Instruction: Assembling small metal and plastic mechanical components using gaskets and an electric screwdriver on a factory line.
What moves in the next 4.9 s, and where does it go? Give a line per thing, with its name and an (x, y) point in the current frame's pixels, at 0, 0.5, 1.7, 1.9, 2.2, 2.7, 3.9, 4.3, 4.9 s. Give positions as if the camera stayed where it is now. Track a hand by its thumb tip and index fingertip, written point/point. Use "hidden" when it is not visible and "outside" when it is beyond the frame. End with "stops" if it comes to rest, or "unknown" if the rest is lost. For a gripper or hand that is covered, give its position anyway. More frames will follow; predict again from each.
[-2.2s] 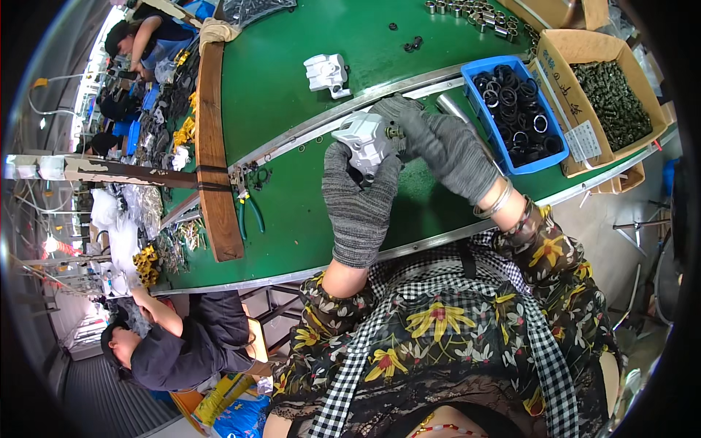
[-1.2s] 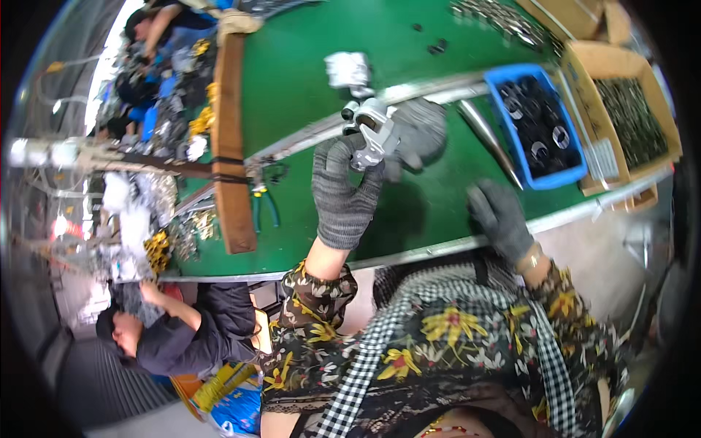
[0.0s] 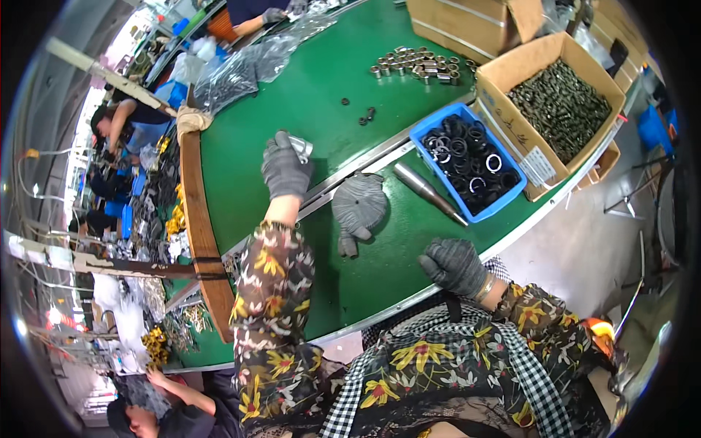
silver brake caliper body: (298, 149) (390, 220) (379, 248) (380, 248) (379, 241) (377, 220) (386, 220) (399, 229) (384, 248)
left hand: (307, 156)/(284, 134) (383, 234)/(400, 232) (370, 241)/(365, 216) (369, 238)/(362, 215) (371, 235)/(369, 208) (381, 220)/(362, 196) (381, 218)/(371, 202) (411, 242)/(380, 218) (357, 241)/(368, 225)
right hand: (422, 260)/(435, 259) (412, 202)/(389, 204) (485, 163)/(494, 155) (485, 162)/(493, 155) (472, 161)/(473, 153) (399, 224)/(398, 205) (393, 221)/(401, 203) (398, 222)/(393, 198) (439, 192)/(430, 173)

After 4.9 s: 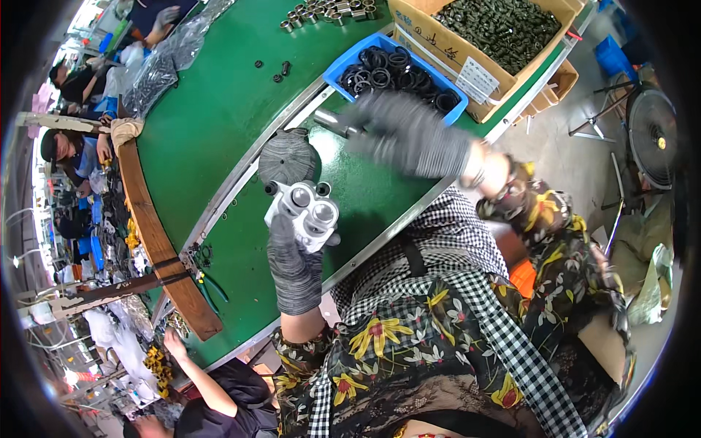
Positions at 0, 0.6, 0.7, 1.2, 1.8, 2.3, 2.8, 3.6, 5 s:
silver brake caliper body: (306, 215) (292, 202) (290, 203) (284, 185) (276, 180) (279, 182) (315, 197) (298, 211) (270, 177)
black rubber seal ring: hidden hidden (389, 99) (300, 190) (295, 191) hidden hidden hidden hidden
left hand: (279, 213)/(295, 189) (296, 217)/(291, 189) (301, 212)/(292, 187) (306, 196)/(302, 185) (282, 167)/(261, 153) (305, 179)/(295, 165) (325, 203)/(294, 188) (314, 209)/(292, 199) (277, 198)/(266, 173)
right hand: (365, 134)/(351, 115) (409, 89)/(413, 85) (393, 108)/(393, 102) (316, 199)/(315, 182) (308, 196)/(296, 175) (303, 192)/(308, 158) (329, 195)/(322, 163) (322, 212)/(298, 193) (345, 123)/(338, 107)

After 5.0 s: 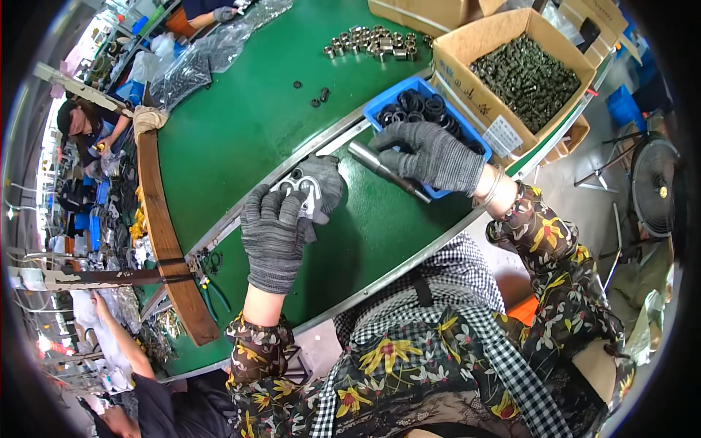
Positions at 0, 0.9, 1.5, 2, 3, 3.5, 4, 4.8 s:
silver brake caliper body: (301, 197) (315, 175) (316, 173) (313, 186) (300, 177) (304, 174) (297, 176) (310, 178)
tapered steel punch: (387, 171) (387, 171) (387, 171) (387, 171) (387, 171) (387, 171) (358, 178) hidden
left hand: (304, 218)/(299, 193) (343, 191)/(326, 178) (347, 187)/(331, 174) (346, 185)/(299, 163) (328, 192)/(296, 165) (329, 184)/(304, 166) (322, 180)/(288, 160) (342, 188)/(297, 170)
right hand: (383, 159)/(378, 143) (406, 46)/(411, 45) (415, 59)/(422, 48) (397, 54)/(402, 50) (330, 171)/(325, 173) (350, 138)/(347, 131) (342, 127)/(347, 130) (253, 149)/(257, 165)

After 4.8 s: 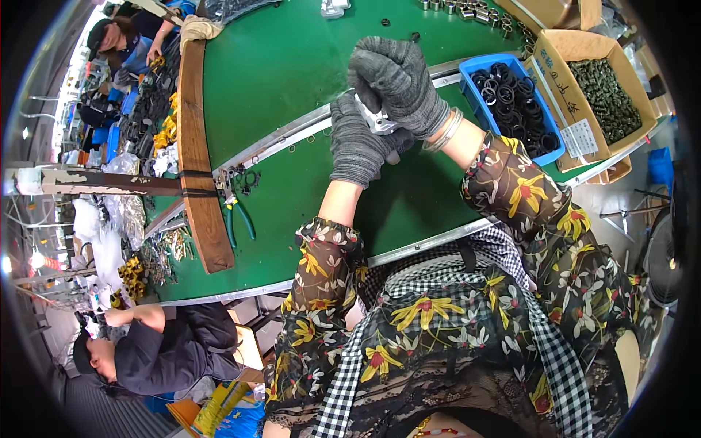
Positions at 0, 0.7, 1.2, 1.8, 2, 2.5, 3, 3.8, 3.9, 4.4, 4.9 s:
silver brake caliper body: (378, 116) (382, 113) (382, 109) (364, 122) (364, 124) (360, 123) (358, 127) (359, 125) (358, 133) (375, 140) (369, 151)
tapered steel punch: hidden hidden (410, 62) (438, 140) stops
dark metal bolt: hidden hidden hidden hidden hidden hidden hidden hidden hidden (437, 136) (413, 134)
left hand: (410, 135)/(365, 105) (391, 122)/(366, 106) (393, 114)/(378, 98) (372, 138)/(358, 119) (379, 117)/(353, 117) (378, 115)/(351, 118) (376, 118)/(353, 123) (377, 118)/(362, 126) (368, 123)/(365, 128) (361, 132)/(365, 117) (372, 170)/(358, 135)
right hand: (356, 60)/(350, 80) (342, 35)/(340, 57) (380, 56)/(398, 39) (567, 112)/(563, 102) (617, 91)/(618, 86) (580, 94)/(577, 82) (615, 128)/(612, 123) (600, 121)/(598, 111) (602, 112)/(601, 102) (454, 145)/(452, 126) (404, 142)/(400, 124)

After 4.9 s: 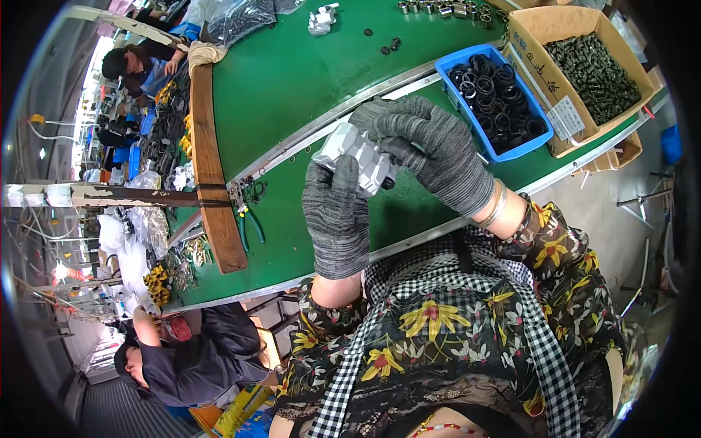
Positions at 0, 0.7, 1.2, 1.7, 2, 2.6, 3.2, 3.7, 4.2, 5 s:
silver brake caliper body: (356, 157) (357, 155) (351, 151) (353, 149) (349, 145) (267, 155) (231, 140) (237, 132) (174, 139) hidden
dark metal bolt: (396, 135) (376, 137) (375, 134) (384, 142) (378, 130) hidden hidden hidden hidden hidden
left hand: (363, 175)/(342, 142) (365, 169)/(346, 140) (363, 160)/(343, 149) (374, 164)/(346, 146) (360, 155)/(340, 130) (246, 157)/(245, 156) (250, 163)/(245, 151) (243, 164)/(241, 146) (176, 135)/(175, 143) (148, 145)/(144, 154)
right hand: (388, 144)/(380, 126) (376, 139)/(383, 127) (392, 144)/(386, 124) (388, 156)/(374, 142) (395, 148)/(377, 122) (443, 193)/(450, 193) (450, 193)/(462, 198) (454, 198)/(465, 200) (456, 202)/(468, 207) (449, 207)/(459, 205)

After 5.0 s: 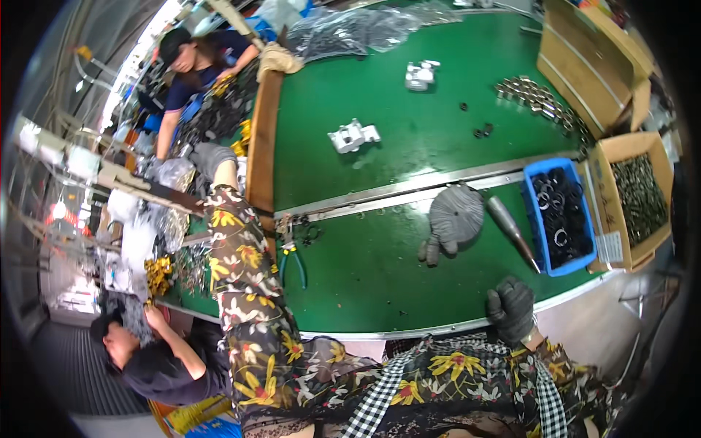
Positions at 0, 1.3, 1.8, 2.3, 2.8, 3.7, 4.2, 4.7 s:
silver brake caliper body: (354, 137) (465, 223) (415, 274) (408, 255) (420, 243) (451, 210) (449, 210) (420, 205)
black rubber seal ring: hidden hidden hidden hidden (572, 226) (498, 238) hidden hidden
left hand: (232, 116)/(223, 122) (484, 265)/(491, 223) (464, 284)/(475, 266) (452, 273)/(482, 256) (467, 260)/(480, 238) (487, 246)/(485, 225) (480, 235)/(478, 226) (469, 232)/(464, 218)
right hand: (494, 295)/(502, 296) (522, 267)/(525, 228) (498, 293)/(487, 267) (571, 238)/(571, 227) (571, 235)/(574, 229) (499, 256)/(509, 247) (502, 257)/(503, 236) (494, 252)/(495, 233)

